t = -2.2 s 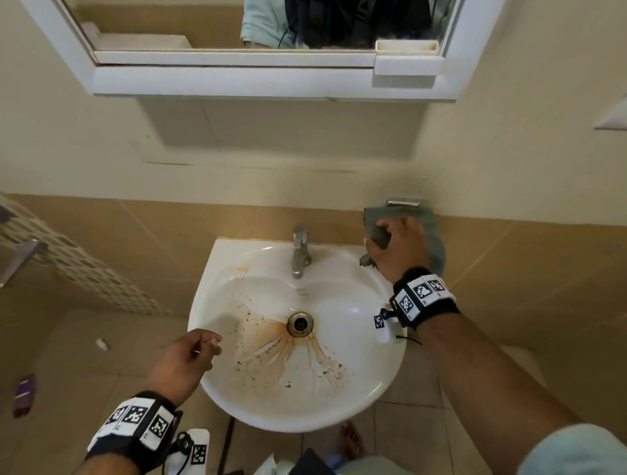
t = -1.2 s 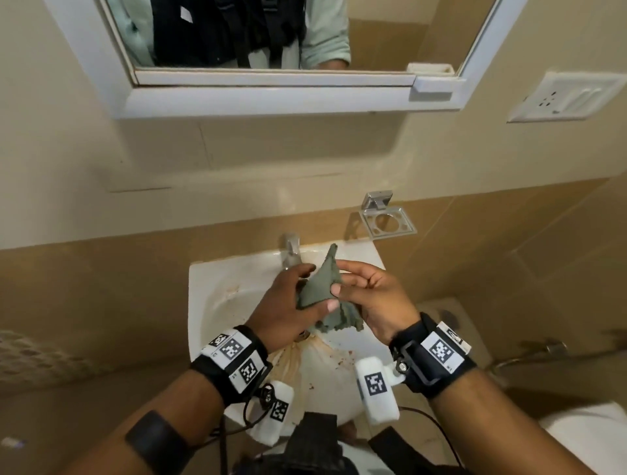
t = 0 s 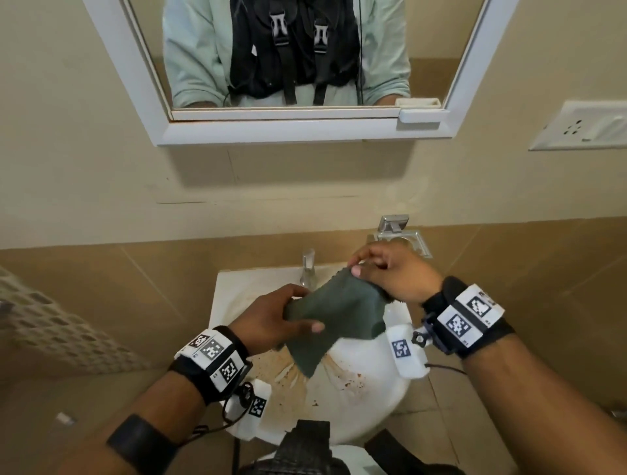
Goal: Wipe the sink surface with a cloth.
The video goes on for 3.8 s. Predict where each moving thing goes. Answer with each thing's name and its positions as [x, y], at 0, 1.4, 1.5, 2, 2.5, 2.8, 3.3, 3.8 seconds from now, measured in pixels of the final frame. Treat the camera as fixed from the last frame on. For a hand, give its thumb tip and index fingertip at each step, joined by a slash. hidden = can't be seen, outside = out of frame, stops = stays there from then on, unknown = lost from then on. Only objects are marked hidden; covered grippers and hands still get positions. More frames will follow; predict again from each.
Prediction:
gray-green cloth: [338, 313] [358, 318] [358, 324] [361, 265] [345, 266] [363, 263] [375, 272] [392, 282]
left hand: [324, 322]/[314, 297] [354, 313]/[347, 313] [363, 308]/[360, 308] [312, 279]/[301, 268] [315, 284]/[310, 286] [312, 283]/[311, 283] [311, 283]/[306, 288] [314, 281]/[311, 284]
right hand: [354, 269]/[352, 265] [376, 298]/[374, 292] [371, 315]/[364, 293] [365, 276]/[358, 262] [334, 298]/[330, 273] [350, 296]/[348, 270] [383, 291]/[372, 278] [397, 300]/[389, 292]

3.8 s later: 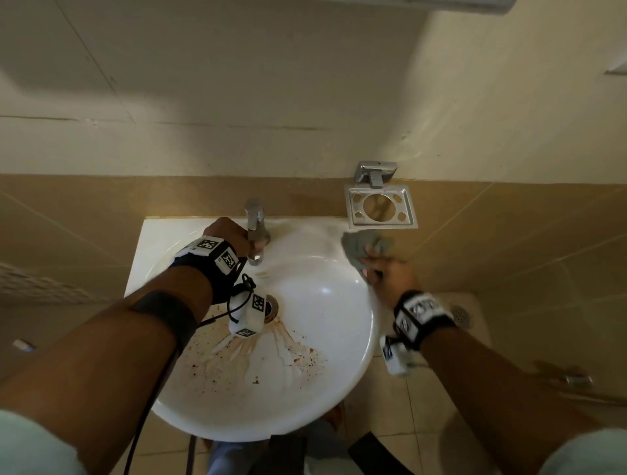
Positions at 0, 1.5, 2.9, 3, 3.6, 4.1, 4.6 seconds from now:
gray-green cloth: [364, 248] [337, 228] [246, 253] [221, 240] [204, 233] [210, 231] [169, 222]
left hand: [261, 242]/[256, 247] [261, 241]/[255, 248] [137, 299]/[130, 250] [137, 299]/[132, 251] [135, 295]/[133, 250] stops
right hand: [367, 270]/[359, 258] [335, 243]/[331, 229] [242, 279]/[231, 260] [221, 262]/[209, 245] [214, 251]/[200, 235] [199, 256]/[194, 230] [167, 251]/[159, 231]

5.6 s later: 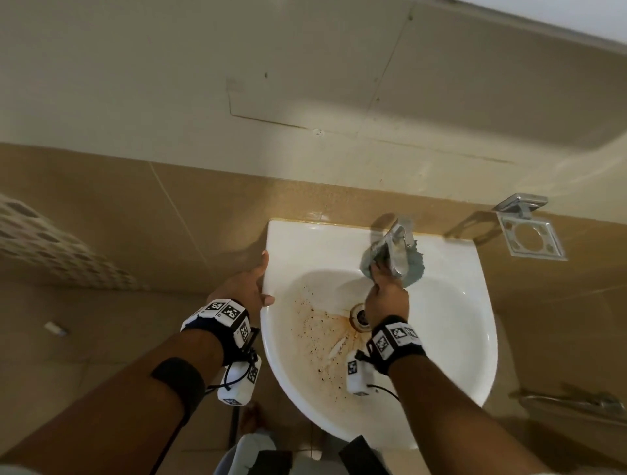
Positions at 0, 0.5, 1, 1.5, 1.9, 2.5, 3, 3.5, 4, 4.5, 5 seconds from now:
gray-green cloth: [391, 261] [307, 231] [286, 244] [272, 320] [286, 271] [391, 433] [344, 413] [471, 404] [420, 439] [496, 293] [417, 265]
left hand: [270, 293]/[263, 246] [275, 300]/[266, 258] [234, 303]/[246, 303] [246, 279]/[248, 296] [238, 300]/[250, 320] [287, 349]/[271, 364] [274, 342]/[254, 348] [274, 343]/[258, 351] [257, 333]/[238, 339] [277, 345]/[254, 343] [290, 350]/[263, 357]
right hand: [379, 286]/[372, 260] [285, 247]/[279, 231] [261, 258]/[260, 248] [261, 361]/[254, 322] [247, 300]/[263, 266] [402, 459]/[372, 454] [335, 456]/[316, 415] [484, 414]/[467, 405] [428, 453]/[405, 445] [497, 298]/[485, 287] [397, 276]/[403, 249]

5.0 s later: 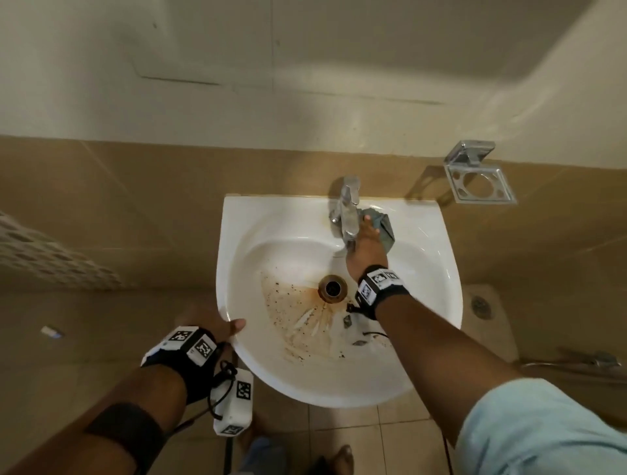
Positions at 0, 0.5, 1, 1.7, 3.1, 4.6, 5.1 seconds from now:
gray-green cloth: [376, 228] [293, 210] [297, 223] [302, 207] [287, 212] [407, 229] [384, 229]
left hand: [250, 321]/[225, 330] [251, 319]/[231, 333] [246, 320]/[232, 332] [237, 297]/[225, 309] [241, 294]/[225, 305] [239, 297]/[222, 309] [234, 300]/[213, 310]
right hand: [357, 241]/[362, 214] [281, 220]/[275, 197] [313, 236]/[293, 230] [299, 224]/[291, 195] [269, 235]/[260, 223] [412, 246]/[417, 228] [379, 237]/[365, 211]

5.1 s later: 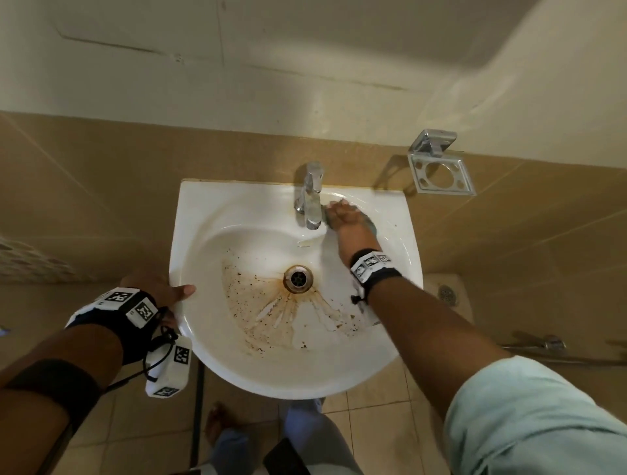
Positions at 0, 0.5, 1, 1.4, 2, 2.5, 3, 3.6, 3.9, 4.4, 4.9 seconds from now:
gray-green cloth: [350, 218] [407, 292] [393, 251] [344, 269] [244, 261] [221, 261] [205, 267] [195, 291] [212, 359] [262, 332] [296, 311]
left hand: [193, 291]/[170, 302] [200, 289]/[179, 293] [201, 283]/[173, 293] [198, 283]/[173, 296] [199, 287]/[178, 296] [198, 286]/[175, 303] [188, 286]/[182, 306] [134, 271]/[175, 299] [130, 266]/[174, 297] [246, 306]/[235, 287] [270, 276]/[276, 284]
right hand: [345, 227]/[331, 199] [401, 319]/[382, 303] [388, 260]/[379, 237] [338, 272]/[348, 272] [248, 250]/[256, 253] [230, 250]/[222, 247] [216, 252]/[204, 248] [208, 273]/[196, 271] [211, 341]/[200, 347] [289, 306]/[269, 293] [310, 277]/[315, 259]

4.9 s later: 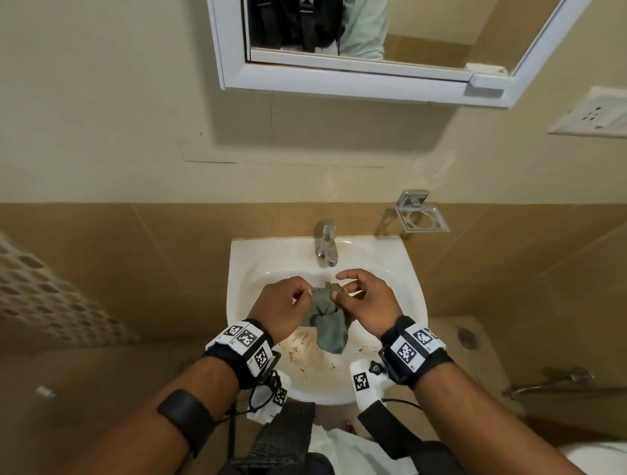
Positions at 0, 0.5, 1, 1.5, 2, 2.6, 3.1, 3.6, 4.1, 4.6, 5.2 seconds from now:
gray-green cloth: [327, 316] [303, 315] [322, 294] [349, 314] [401, 304] [404, 281] [389, 321] [290, 359] [356, 373] [264, 340] [384, 348]
left hand: [308, 292]/[312, 297] [305, 268]/[311, 274] [291, 242]/[297, 247] [322, 235]/[326, 233] [371, 274]/[370, 281] [329, 280]/[330, 281] [247, 347]/[231, 297] [241, 351]/[235, 294] [238, 351]/[234, 293] stops
right hand: [335, 291]/[337, 279] [307, 310]/[309, 297] [332, 296]/[340, 294] [360, 304]/[356, 305] [417, 266]/[402, 276] [401, 272]/[395, 269] [374, 345]/[372, 332] [268, 379]/[274, 358] [345, 393]/[341, 379] [251, 353]/[251, 346] [401, 349]/[388, 351]

